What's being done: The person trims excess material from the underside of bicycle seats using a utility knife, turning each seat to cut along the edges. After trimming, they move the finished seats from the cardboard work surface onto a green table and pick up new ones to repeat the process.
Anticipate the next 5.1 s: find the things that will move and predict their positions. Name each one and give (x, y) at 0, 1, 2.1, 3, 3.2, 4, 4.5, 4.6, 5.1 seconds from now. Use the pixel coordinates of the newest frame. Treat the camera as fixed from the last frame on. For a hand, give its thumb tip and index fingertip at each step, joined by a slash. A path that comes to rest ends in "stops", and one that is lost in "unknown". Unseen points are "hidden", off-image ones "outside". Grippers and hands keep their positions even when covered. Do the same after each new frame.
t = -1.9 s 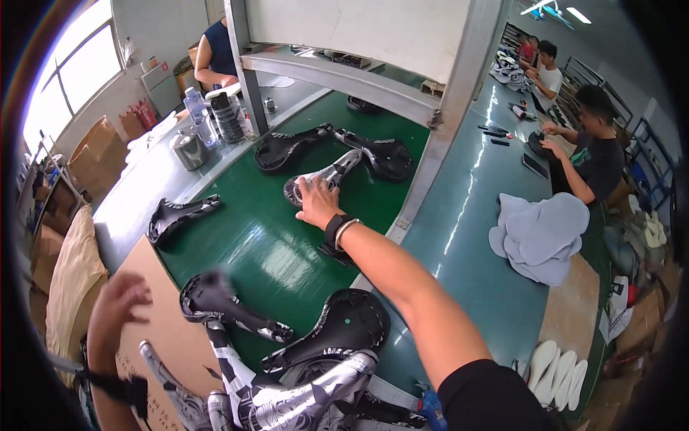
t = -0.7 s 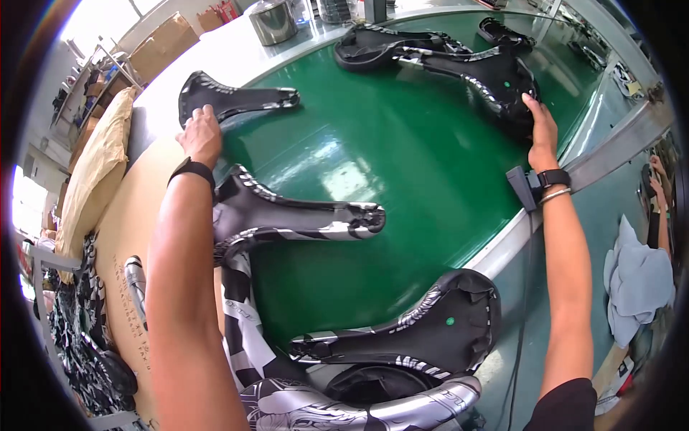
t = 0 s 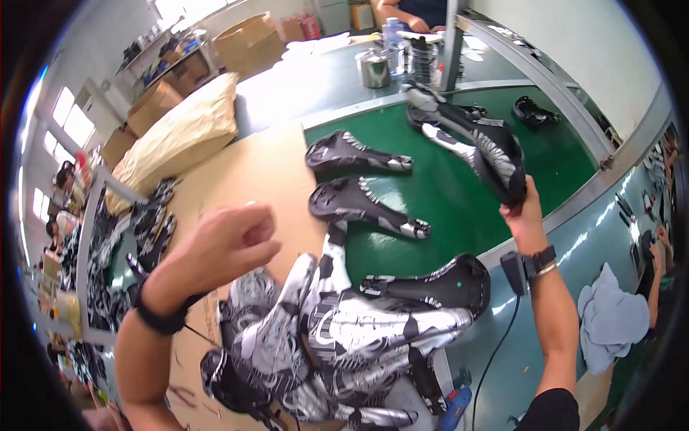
silver patterned bicycle seat: (479, 159) (271, 329) hidden hidden hidden hidden hidden hidden hidden
black bicycle seat with green dot: (484, 138) (259, 344) stops
left hand: (272, 247)/(248, 241) outside outside outside outside outside outside outside outside
right hand: (525, 172)/(515, 175) outside outside outside outside outside outside outside outside

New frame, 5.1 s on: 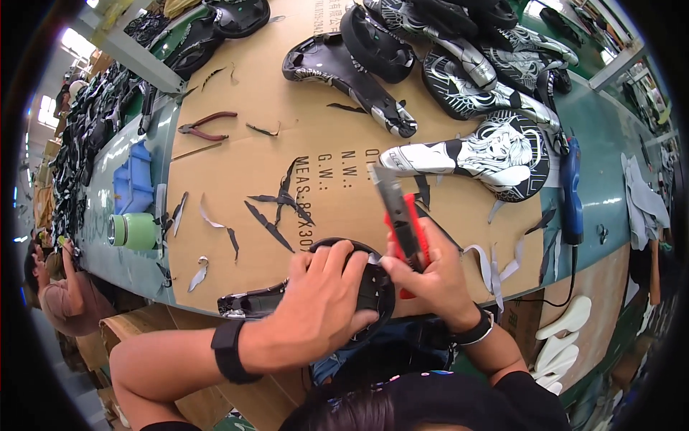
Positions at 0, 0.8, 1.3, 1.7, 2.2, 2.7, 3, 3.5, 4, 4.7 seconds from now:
red utility knife: (403, 226) (409, 276) (406, 312) (406, 297) (392, 326) (411, 283) (456, 210) (587, 223) (443, 239) (418, 282)
black bicycle seat with patterned edge: (323, 296) (328, 292) (320, 289) (320, 273) (320, 306) (332, 321) (324, 292) (299, 136) hidden hidden
black bicycle seat with patterned edge: (344, 75) (344, 75) (344, 75) (344, 75) (344, 75) (344, 75) (344, 75) (344, 75) (337, 74) (318, 296)
left hand: (370, 307)/(368, 263) (364, 263)/(359, 259) (322, 246)/(321, 248) (298, 276)/(285, 242) (318, 316)/(296, 297) (338, 338)/(303, 332) (333, 329)/(318, 318) (276, 175)/(277, 164) (318, 74)/(288, 88) (366, 315)/(349, 260)
right hand: (385, 261)/(391, 233) (424, 297)/(410, 256) (409, 342)/(416, 300) (416, 316)/(408, 277) (393, 349)/(397, 307) (387, 312)/(409, 272) (433, 232)/(443, 199) (580, 220)/(604, 203) (430, 266)/(438, 240) (417, 297)/(418, 259)

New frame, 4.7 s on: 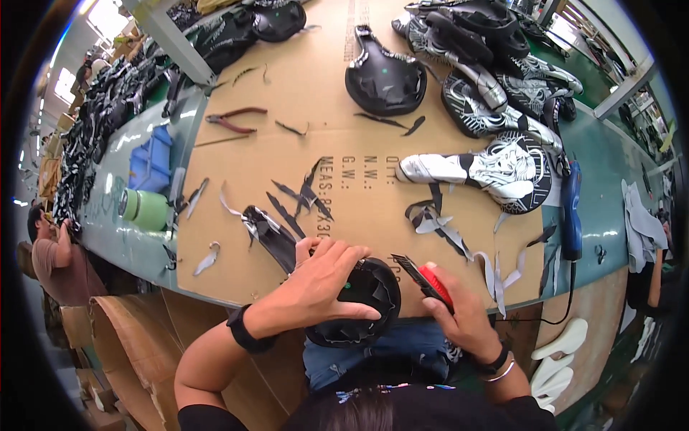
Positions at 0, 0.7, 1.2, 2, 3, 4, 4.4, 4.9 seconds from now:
red utility knife: (428, 284) (415, 329) (426, 247) (432, 295) (404, 312) (535, 234) (460, 242) (380, 320)
black bicycle seat with patterned edge: (334, 289) (329, 291) (333, 304) (355, 296) (341, 300) (319, 313) (368, 299) (370, 285)
left hand: (376, 312)/(366, 258) (379, 310)/(366, 259) (380, 297)/(350, 261) (393, 276)/(394, 268) (335, 292)/(328, 265) (306, 309)/(292, 284) (360, 319)/(367, 310) (377, 321)/(382, 272)
right hand: (426, 299)/(430, 263) (414, 351)/(415, 312) (419, 272)/(430, 239) (441, 321)/(435, 282) (405, 337)/(413, 297) (510, 240)/(530, 216) (456, 235)/(457, 194) (385, 336)/(381, 310)

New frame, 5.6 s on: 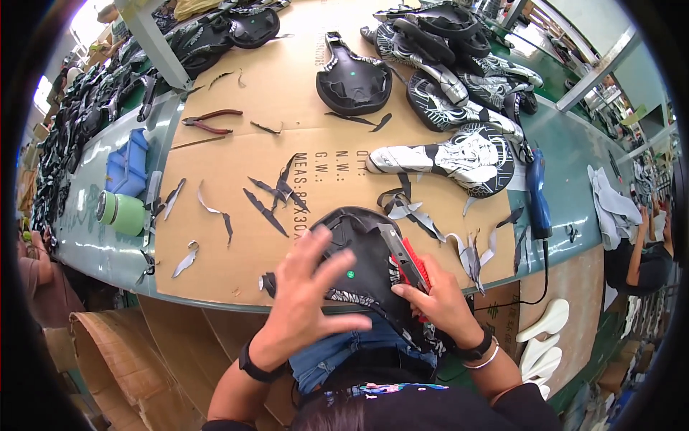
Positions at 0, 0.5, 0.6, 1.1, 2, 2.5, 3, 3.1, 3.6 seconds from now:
red utility knife: (408, 265) (416, 264) (423, 272) (429, 304) (408, 240) (387, 221) (423, 219) (419, 220) (433, 228)
black bicycle seat with patterned edge: (361, 269) (363, 266) (364, 265) (368, 259) (378, 242) (316, 223) (238, 26) hidden hidden
black bicycle seat with patterned edge: (352, 80) (352, 80) (352, 80) (352, 80) (352, 80) (352, 80) (352, 80) (352, 80) (339, 130)
left hand: (357, 301)/(338, 247) (361, 309)/(363, 271) (364, 309)/(364, 272) (372, 304)/(368, 268) (391, 347)/(383, 353) (335, 256)/(295, 245) (235, 36)/(246, 47) (233, 15)/(242, 26) (319, 133)/(303, 111)
right hand: (395, 291)/(403, 262) (427, 292)/(419, 248) (425, 294)/(418, 250) (425, 331)/(431, 288) (394, 273)/(408, 232) (356, 255)/(380, 219) (403, 229)/(417, 207) (398, 234)/(413, 215) (425, 235)/(426, 222)

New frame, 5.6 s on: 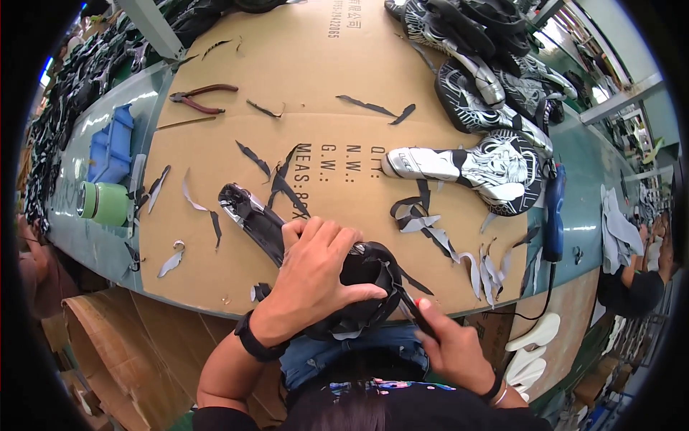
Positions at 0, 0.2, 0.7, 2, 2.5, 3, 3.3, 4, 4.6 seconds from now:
red utility knife: (417, 315) (392, 277) (457, 252) (392, 279) (386, 335) (394, 264) (357, 238) (389, 257) (393, 298)
black bicycle seat with patterned edge: (328, 275) (315, 284) (329, 291) (307, 280) (319, 318) (311, 312) (324, 277) (337, 271) (326, 281)
pale strip of seat covering: hidden hidden hidden hidden hidden hidden hidden (341, 213) (301, 196)
left hand: (381, 293)/(360, 242) (381, 298)/(364, 258) (381, 284)/(382, 245) (306, 273)/(307, 240) (315, 320)/(291, 313) (302, 313)/(277, 291) (308, 280)/(348, 280) (339, 216)/(330, 229) (286, 187)/(304, 203)
right hand: (418, 333)/(424, 296) (381, 290)/(402, 247) (425, 283)/(441, 242) (397, 299)/(390, 258) (383, 360)/(395, 319) (372, 300)/(382, 246) (350, 274)/(342, 226) (409, 290)/(388, 238) (381, 326)/(395, 282)

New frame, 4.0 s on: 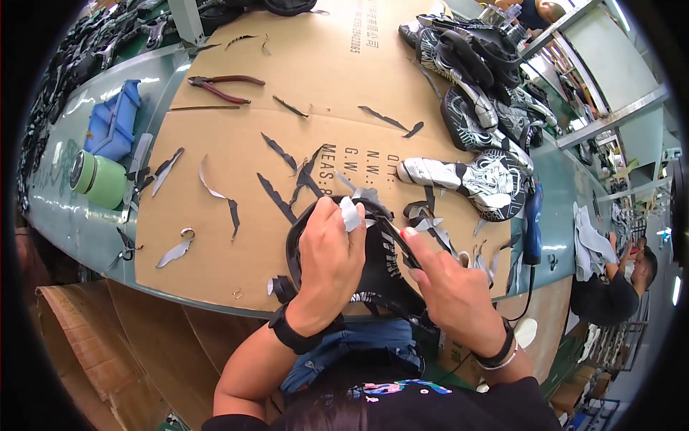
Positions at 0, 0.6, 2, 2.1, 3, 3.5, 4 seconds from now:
red utility knife: (407, 249) (403, 290) (393, 274) (416, 276) (507, 257) (411, 279) (432, 282)
black bicycle seat with patterned edge: (361, 262) (352, 269) (347, 270) (360, 264) hidden hidden hidden
white and black graphic bicycle seat: (477, 182) (477, 182) (477, 182) (477, 182) (495, 186) (366, 269) (341, 290)
pale strip of seat covering: (351, 213) (314, 195) stops
left hand: (363, 211)/(351, 224) (317, 181)/(328, 198) (295, 238)/(279, 231) (319, 215)/(320, 225) (436, 213)/(450, 180) (354, 256)/(346, 232) (383, 308)/(354, 266)
right hand: (421, 279)/(410, 230) (390, 318)/(408, 274) (388, 296)/(392, 260) (409, 288)/(417, 254) (490, 259)/(504, 246) (400, 297)/(408, 278) (432, 299)/(417, 274)

